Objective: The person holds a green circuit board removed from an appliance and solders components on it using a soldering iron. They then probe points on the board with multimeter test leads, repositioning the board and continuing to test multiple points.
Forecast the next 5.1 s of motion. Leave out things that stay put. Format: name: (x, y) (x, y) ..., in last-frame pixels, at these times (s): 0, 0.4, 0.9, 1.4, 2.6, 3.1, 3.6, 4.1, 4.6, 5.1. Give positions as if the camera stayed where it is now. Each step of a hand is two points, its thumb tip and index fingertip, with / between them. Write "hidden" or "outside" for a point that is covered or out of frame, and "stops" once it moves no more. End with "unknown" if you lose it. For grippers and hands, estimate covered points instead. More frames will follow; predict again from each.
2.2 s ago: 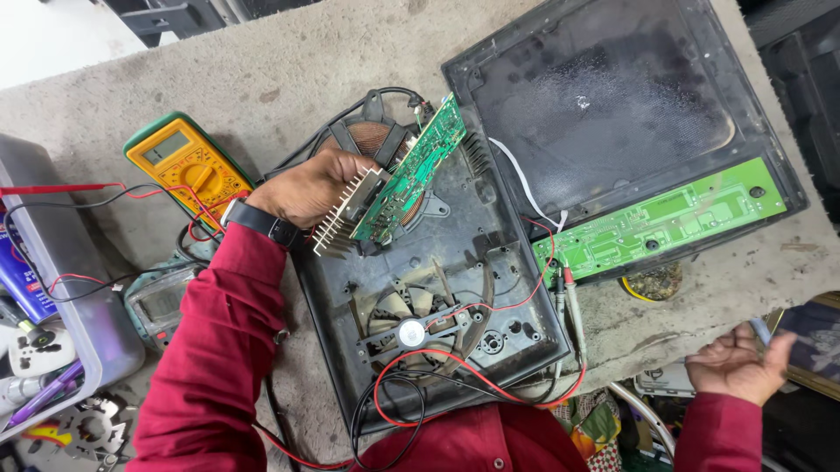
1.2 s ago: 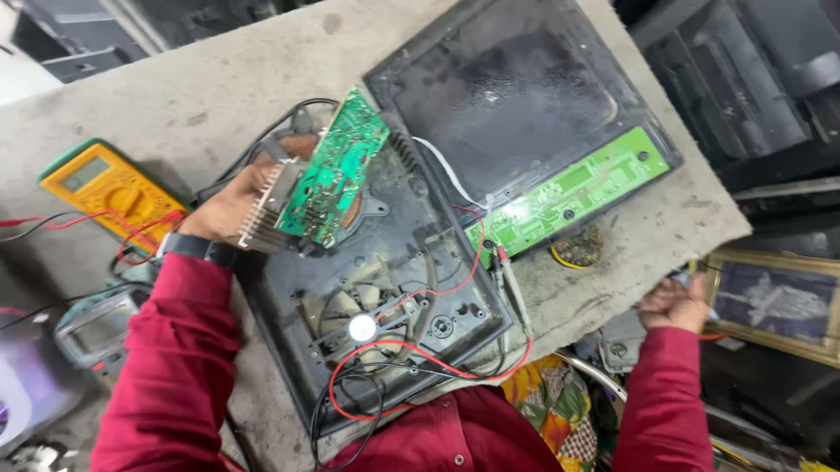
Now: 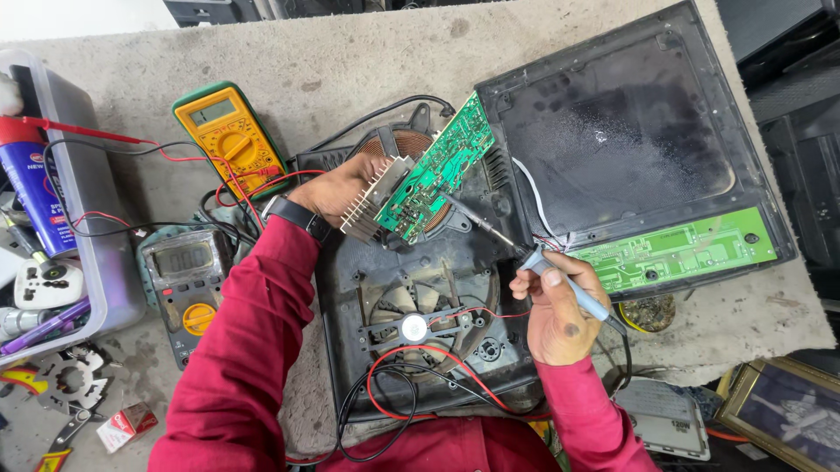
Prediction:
green circuit board with heatsink: (433, 173) (433, 173) (436, 172) (436, 174) (434, 176) (434, 177) (431, 178) (442, 197) (480, 235) (482, 231)
light blue soldering iron: (541, 265) (524, 268) (498, 306) (495, 300) (494, 297) (507, 283) (508, 280) (547, 298) (717, 310) (760, 294)
left hand: (400, 197)/(409, 191) (399, 205)/(414, 191) (402, 200)/(418, 180) (407, 206)/(425, 187) (403, 216)/(422, 195) (402, 220)/(417, 203) (402, 216)/(420, 191) (383, 171)/(381, 172) (463, 348)/(467, 328) (456, 342)/(451, 325)
right hand: (557, 274)/(552, 257) (538, 282)/(539, 263) (498, 323)/(509, 305) (492, 317)/(503, 299) (493, 311)/(506, 291) (510, 299)/(518, 276) (511, 297)/(520, 274) (566, 319)/(566, 289) (737, 374)/(744, 322) (723, 332)/(768, 308)

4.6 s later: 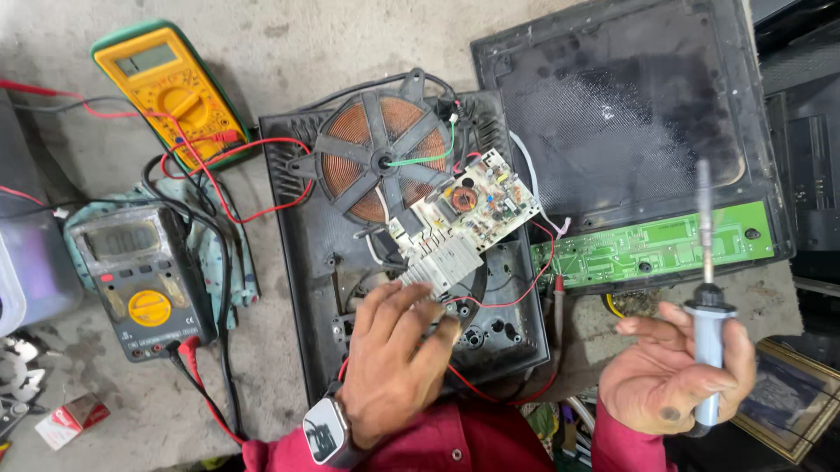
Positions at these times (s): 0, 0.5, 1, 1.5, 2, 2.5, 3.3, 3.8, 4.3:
green circuit board with heatsink: (470, 216) (472, 210) (470, 224) (467, 205) (471, 208) (486, 226) (419, 123) (427, 122) (427, 122)
light blue soldering iron: (709, 315) (749, 297) (756, 314) (761, 331) (767, 346) (751, 328) (754, 298) (755, 284) (766, 304)
left hand: (446, 341)/(452, 321) (438, 331)/(434, 313) (407, 312)/(430, 289) (445, 354)/(440, 330) (453, 360)/(449, 334) (421, 286)/(419, 276) (314, 94)/(309, 103) (314, 18)/(302, 10) (359, 53)/(355, 45)
right hand: (722, 382)/(734, 328) (707, 332)/(753, 310) (720, 312)/(706, 287) (719, 295)/(742, 272) (746, 341)/(775, 320) (712, 316)/(750, 306) (716, 242)/(685, 240) (728, 252)/(701, 240) (739, 301)/(744, 282)

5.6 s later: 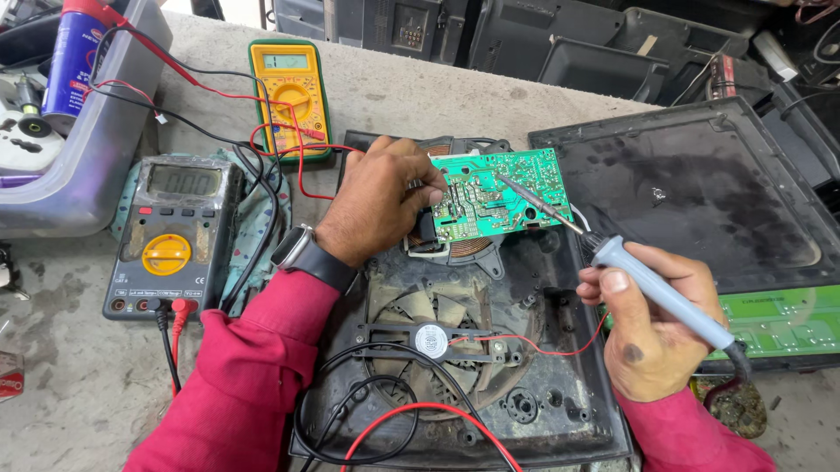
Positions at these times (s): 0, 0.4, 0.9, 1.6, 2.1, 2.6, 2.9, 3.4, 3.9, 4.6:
light blue soldering iron: (612, 253) (602, 251) (591, 261) (589, 270) (578, 271) (562, 261) (568, 262) (561, 264) (558, 267) (552, 270)
left hand: (434, 197)/(434, 191) (436, 196)/(435, 188) (433, 196)/(434, 189) (428, 193)/(428, 182) (425, 203)/(422, 194) (428, 200)/(427, 195) (431, 205)/(429, 196) (429, 204)/(427, 197) (425, 207)/(422, 200) (425, 213)/(428, 206)
right hand: (620, 274)/(638, 258) (608, 271)/(628, 252) (594, 281)/(617, 260) (599, 290)/(615, 267) (587, 290)/(602, 266) (576, 284)/(579, 257) (586, 281)/(585, 258) (576, 285)/(579, 259) (573, 288)/(576, 261) (570, 290)/(571, 263)

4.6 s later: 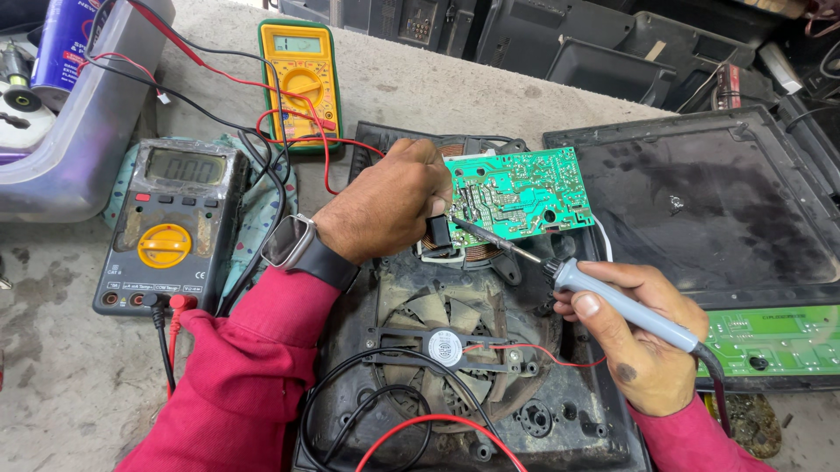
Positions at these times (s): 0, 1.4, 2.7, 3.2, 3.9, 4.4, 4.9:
green circuit board with heatsink: (516, 195) (516, 192) (506, 188) (494, 170) stops
light blue soldering iron: (568, 275) (546, 283) outside outside outside hidden hidden
left hand: (436, 210)/(440, 203) (430, 207)/(435, 201) (414, 204)/(420, 202) unknown
right hand: (587, 297)/(588, 269) (555, 310)/(565, 271) outside outside outside outside/(611, 464) (619, 431)/(579, 415)

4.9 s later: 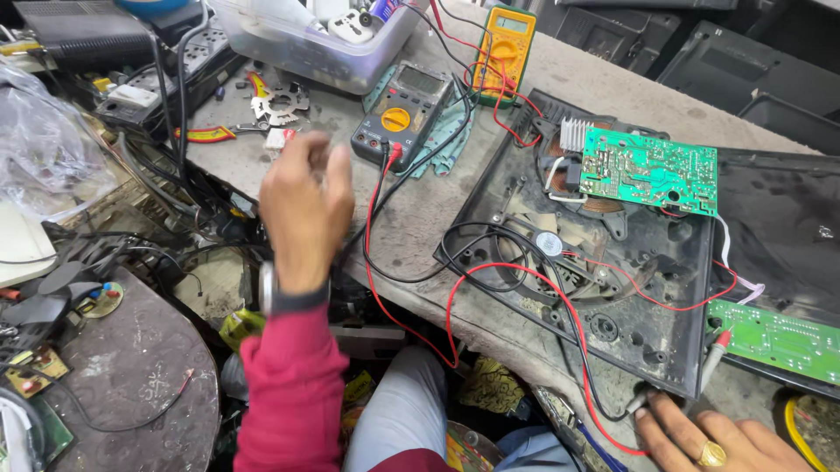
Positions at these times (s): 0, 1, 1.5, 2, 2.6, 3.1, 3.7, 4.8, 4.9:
dark grey multimeter with yellow dial: (403, 113) (366, 89) (377, 96) stops
test probe with red lead: (713, 361) (713, 361) hidden hidden outside (746, 323) (832, 274) (739, 196) (728, 193)
test probe with black lead: (637, 400) hidden hidden hidden outside (802, 324) outside (585, 101) (586, 103)
left hand: (345, 157)/(327, 148) (368, 110)/(335, 94) (267, 288)/(254, 275) (218, 273)/(170, 242) (381, 311)/(367, 308) (754, 353)/(815, 228) (791, 245)/outside (600, 117)/(588, 119) (600, 121)/(589, 117)

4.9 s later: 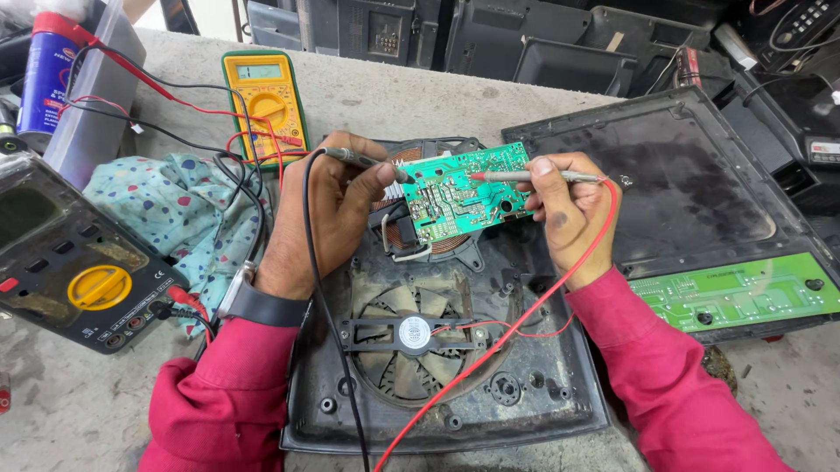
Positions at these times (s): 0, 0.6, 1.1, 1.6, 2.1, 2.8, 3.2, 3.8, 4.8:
test probe with red lead: (535, 176) (527, 180) (515, 189) (458, 130) (160, 91) (330, 137) (373, 163) (406, 191) (452, 183)
test probe with black lead: (365, 161) (352, 144) (428, 207) (506, 222) (529, 175) (516, 183) (508, 187) (508, 188) (514, 174)
left hand: (391, 169)/(379, 165) (362, 143)/(372, 155) (443, 225)/(442, 196) (420, 187)/(395, 155) (218, 85)/(208, 80) (358, 155)/(344, 131) (401, 179)/(397, 167) (406, 208)/(421, 185) (446, 238)/(442, 188)
right hand: (542, 160)/(532, 166) (538, 167)/(527, 175) (517, 196)/(514, 169) (496, 231)/(501, 212) (538, 168)/(546, 170) (520, 177)/(532, 177) (511, 185)/(527, 180) (512, 188)/(526, 181) (521, 170)/(519, 177)

